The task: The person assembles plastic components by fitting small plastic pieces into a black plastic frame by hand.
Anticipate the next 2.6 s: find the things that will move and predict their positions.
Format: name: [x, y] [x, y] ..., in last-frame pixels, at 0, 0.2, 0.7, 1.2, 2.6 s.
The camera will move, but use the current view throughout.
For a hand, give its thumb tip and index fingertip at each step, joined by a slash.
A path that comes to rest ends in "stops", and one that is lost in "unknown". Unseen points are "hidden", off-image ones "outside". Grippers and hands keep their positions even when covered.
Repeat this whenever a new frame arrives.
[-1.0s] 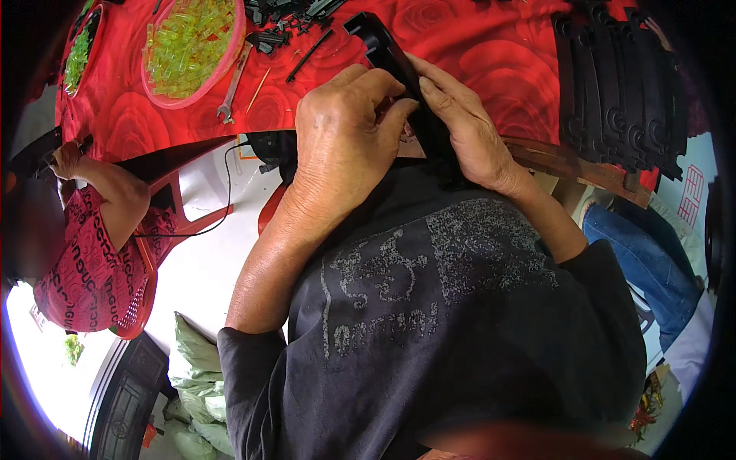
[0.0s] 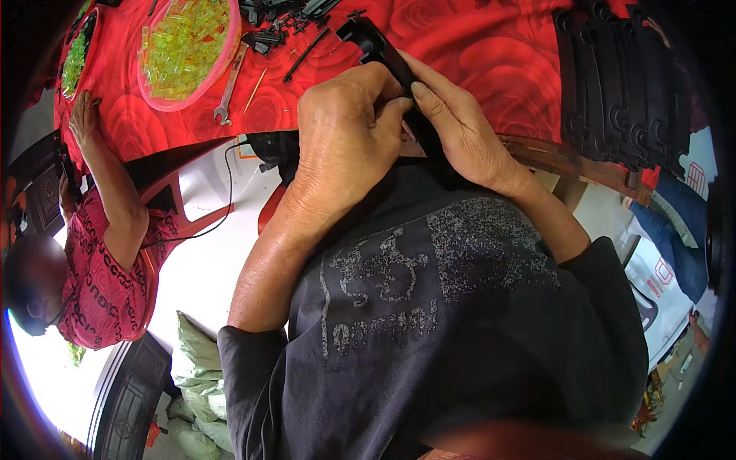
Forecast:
long black plastic frame: [407, 90] [404, 90] [407, 88] [412, 86] [430, 84]
left hand: [399, 106]/[391, 98] [398, 106]/[392, 97] [393, 98]/[388, 94] [401, 96]/[399, 90] [431, 116]/[426, 93]
right hand: [416, 87]/[393, 54] [410, 92]/[393, 53] [415, 118]/[407, 54] [418, 111]/[415, 83] [438, 111]/[451, 101]

